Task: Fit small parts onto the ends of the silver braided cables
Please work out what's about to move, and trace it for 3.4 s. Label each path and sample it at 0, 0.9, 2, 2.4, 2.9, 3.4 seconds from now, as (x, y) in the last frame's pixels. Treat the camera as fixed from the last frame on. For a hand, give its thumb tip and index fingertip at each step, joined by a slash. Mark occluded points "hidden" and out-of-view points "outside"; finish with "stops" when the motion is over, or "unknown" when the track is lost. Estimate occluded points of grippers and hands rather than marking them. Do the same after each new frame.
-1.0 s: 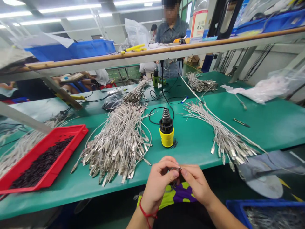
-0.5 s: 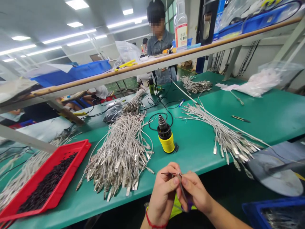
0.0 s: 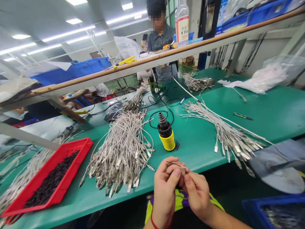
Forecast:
left hand: (180, 169)/(177, 161) (179, 172)/(180, 173) (176, 172)/(177, 171) stops

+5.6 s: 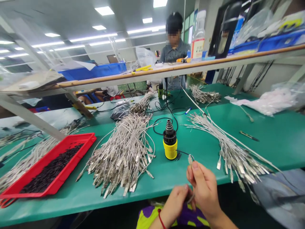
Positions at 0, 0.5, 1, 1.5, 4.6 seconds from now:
silver braided cable: (193, 193) (185, 167) (181, 167) (180, 166) (185, 167)
right hand: (193, 165)/(192, 180) (178, 122)/(181, 136) (173, 122)/(175, 135) (172, 122)/(174, 135) (178, 124)/(183, 137)

